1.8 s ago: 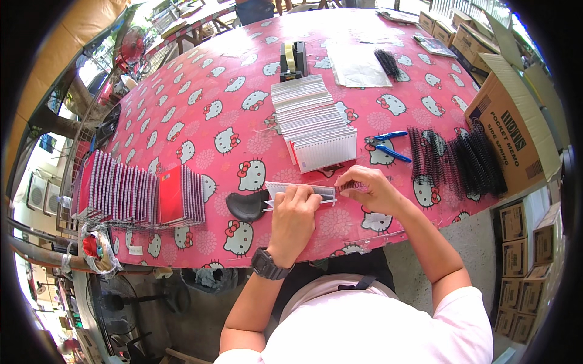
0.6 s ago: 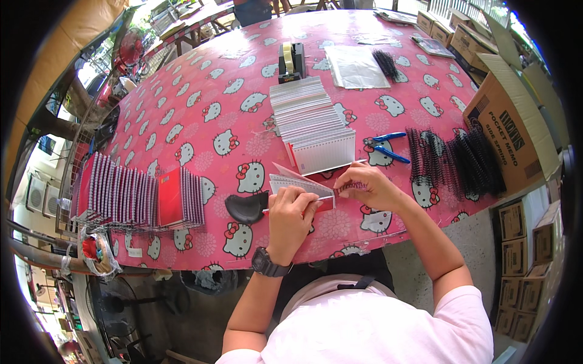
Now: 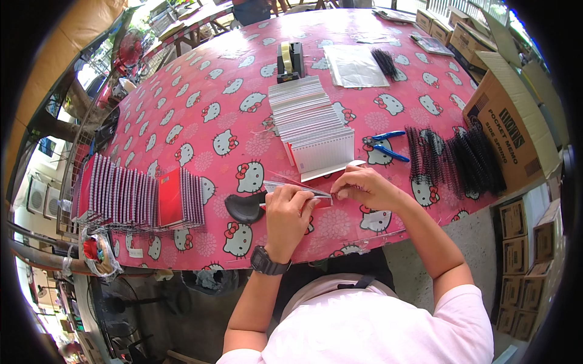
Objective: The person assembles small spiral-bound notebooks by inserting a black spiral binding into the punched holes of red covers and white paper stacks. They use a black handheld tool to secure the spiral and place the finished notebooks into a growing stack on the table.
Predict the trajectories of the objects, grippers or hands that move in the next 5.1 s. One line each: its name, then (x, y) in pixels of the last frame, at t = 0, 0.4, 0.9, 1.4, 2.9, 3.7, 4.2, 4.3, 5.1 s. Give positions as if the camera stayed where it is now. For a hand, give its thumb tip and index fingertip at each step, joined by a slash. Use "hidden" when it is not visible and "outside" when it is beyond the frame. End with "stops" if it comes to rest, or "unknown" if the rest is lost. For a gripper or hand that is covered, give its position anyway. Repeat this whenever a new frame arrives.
red-covered notebook: (301, 195) (303, 195) (303, 199) (307, 197) (309, 205) (315, 230) (294, 236) (292, 235) (303, 236)
black handheld tool: (245, 207) (245, 207) (245, 207) (245, 207) (245, 207) (343, 212) (357, 199) (355, 224) (319, 219)
black spiral coil: (352, 189) (352, 189) (346, 192) (351, 192) (362, 203) (376, 236) (345, 245) (354, 244) (345, 241)
left hand: (316, 202)/(310, 195) (323, 200)/(318, 189) (326, 203)/(325, 193) (324, 200)/(318, 194) (334, 211)/(328, 202) (323, 234)/(324, 224) (311, 238)/(305, 230) (311, 236)/(306, 228) (310, 238)/(293, 201)
right hand: (340, 201)/(335, 192) (337, 194)/(338, 190) (331, 163)/(327, 156) (344, 198)/(341, 185) (294, 182)/(288, 173) (348, 208)/(349, 183) (361, 204)/(348, 198) (364, 225)/(340, 221) (325, 225)/(321, 216)

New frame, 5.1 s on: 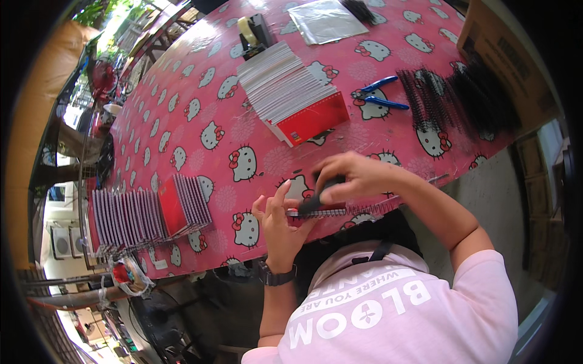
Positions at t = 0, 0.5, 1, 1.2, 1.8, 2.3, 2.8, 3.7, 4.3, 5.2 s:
red-covered notebook: (312, 213) (313, 208) (319, 205) (323, 202) (297, 210) (276, 215) (171, 207) stops
red-covered notebook: (313, 119) (313, 119) (313, 119) (313, 119) (313, 119) (313, 119) (313, 119) (304, 123) (274, 176) (288, 194)
black handheld tool: (317, 196) (305, 189) (311, 180) (343, 165) (327, 163) (327, 163) (328, 181) (351, 142) stops
black spiral coil: (355, 210) (337, 209) (331, 203) (320, 195) (297, 204) (272, 201) (179, 203) stops
left hand: (317, 215)/(287, 182) (284, 209)/(278, 197) (288, 208)/(284, 196) (286, 206)/(282, 196) (294, 208)/(284, 200) (240, 211)/(235, 207) (174, 223)/(162, 226) (229, 200)/(211, 193) (265, 190)/(253, 182) (285, 198)/(263, 187)
right hand: (325, 201)/(322, 190) (314, 193)/(313, 187) (320, 191)/(314, 175) (352, 176)/(348, 153) (291, 216)/(292, 197) (275, 215)/(257, 186) (328, 174)/(317, 149) (307, 110)/(307, 103) (303, 176)/(293, 156) (294, 176)/(294, 171)

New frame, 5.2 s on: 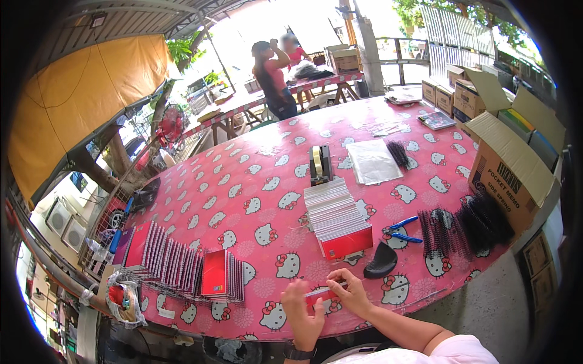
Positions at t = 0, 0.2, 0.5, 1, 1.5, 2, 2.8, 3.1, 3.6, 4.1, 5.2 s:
black handheld tool: (381, 262) (381, 262) (381, 262) (381, 262) (381, 262) (381, 262) (381, 262) (381, 262) (380, 261) (380, 263) (358, 304)
black spiral coil: hidden hidden hidden hidden (434, 228) (445, 230) (369, 286) (366, 288) (368, 293) (372, 301) (377, 311)
left hand: (318, 296)/(306, 283) (328, 296)/(330, 285) (325, 298)/(332, 289) (330, 299)/(336, 289) (333, 297)/(338, 288) (335, 294)/(335, 285) (338, 297)/(338, 289) (342, 298)/(340, 288) (353, 301)/(348, 293) (354, 304)/(350, 299) (338, 313)/(338, 305)
right hand: (329, 282)/(329, 278) (331, 284)/(331, 279) (378, 254)/(380, 250) (420, 239)/(427, 229) (434, 227)/(437, 216) (442, 233)/(443, 210) (364, 287)/(358, 284) (361, 287)/(354, 276) (376, 275)/(380, 248) (377, 285)/(380, 256) (364, 311)/(352, 302)

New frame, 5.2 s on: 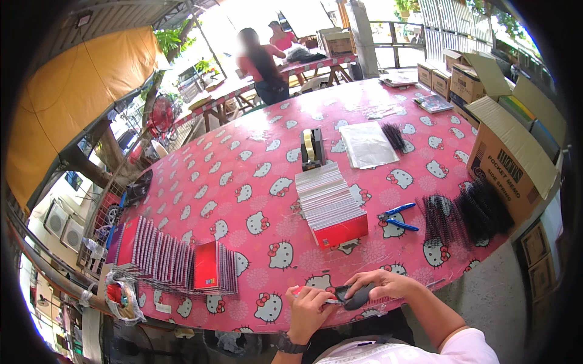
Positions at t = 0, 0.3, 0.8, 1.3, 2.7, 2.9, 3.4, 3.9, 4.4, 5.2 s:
red-covered notebook: (316, 296) (323, 299) (322, 295) (314, 293) (324, 298) (326, 298) (329, 313) (325, 321) (307, 306) (205, 268)
black handheld tool: (353, 297) (348, 296) (339, 289) (331, 290) (340, 261) stops
black spiral coil: (373, 301) (368, 307) (360, 301) (357, 300) (326, 289) (327, 288) (329, 299) (327, 302) (316, 297) (214, 261)
left hand: (335, 303)/(334, 295) (337, 304)/(329, 279) (336, 303)/(321, 272) (303, 294)/(295, 280) (317, 291)/(312, 286) (319, 292)/(315, 286) (322, 303)/(319, 297) (323, 306)/(320, 301) (310, 301)/(307, 297) (199, 232)/(204, 230)
right hand: (360, 302)/(348, 293) (352, 298)/(346, 288) (346, 298)/(339, 286) (337, 290)/(329, 283) (323, 292)/(319, 276) (326, 293)/(322, 275) (330, 300)/(328, 290) (325, 307)/(324, 298) (308, 306)/(315, 292) (336, 271)/(332, 247)

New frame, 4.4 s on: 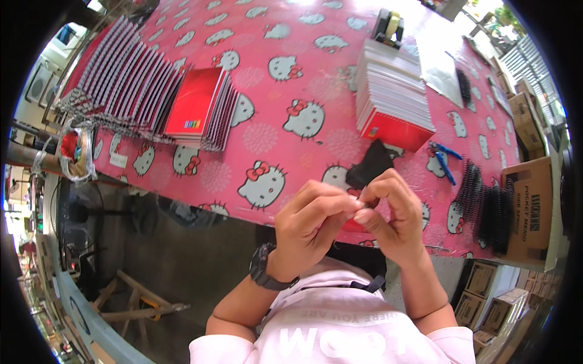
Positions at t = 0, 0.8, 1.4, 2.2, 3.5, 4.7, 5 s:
red-covered notebook: (353, 217) (190, 102) (196, 107) (189, 99) stops
red-covered notebook: (397, 132) (397, 132) (397, 132) (402, 131) (342, 155) (366, 170) (369, 164)
black handheld tool: (371, 165) (372, 166) (363, 167) (350, 164) (361, 161) (445, 132) (445, 132)
black spiral coil: (357, 203) (208, 92) (207, 107) (208, 102) stops
left hand: (349, 206)/(353, 201) (203, 45)/(209, 46) (215, 96)/(216, 69) (385, 133)/(404, 114) (318, 156)/(319, 145) (362, 172)/(346, 136) (360, 166)/(351, 151)
right hand: (347, 214)/(363, 196) (372, 173)/(381, 142) (354, 189)/(370, 152) (342, 182)/(358, 150) (347, 178)/(366, 150) (388, 163)/(385, 166) (387, 161)/(386, 165)

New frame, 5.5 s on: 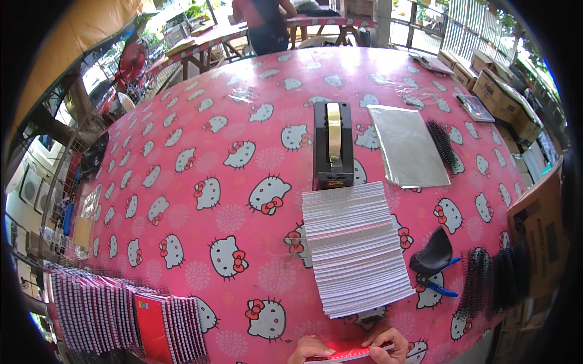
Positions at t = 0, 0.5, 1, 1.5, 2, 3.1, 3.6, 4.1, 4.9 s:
red-covered notebook: (349, 354) (332, 338) (357, 334) (351, 329) (353, 327) (347, 333) (333, 331) (339, 327) (341, 349)
black handheld tool: (432, 254) (432, 254) (432, 254) (432, 254) (432, 254) (432, 254) (432, 254) (413, 231) (384, 357)
black spiral coil: hidden hidden hidden (466, 255) (464, 290) (397, 328) (398, 326) (402, 330) (398, 360)
left hand: (342, 362)/(328, 354) (357, 347)/(359, 336) (343, 338)/(358, 332) (353, 328)/(355, 325) (363, 327)/(366, 322) (361, 333)/(366, 327) (369, 334)/(370, 326) (381, 332)/(374, 324) (355, 353)/(359, 350)
right hand: (369, 348)/(372, 346) (355, 315)/(357, 314) (441, 273)/(445, 263) (465, 241)/(468, 236) (461, 278)/(455, 265) (386, 330)/(383, 313) (397, 314)/(403, 279) (408, 252)/(421, 219) (396, 363)/(380, 344)

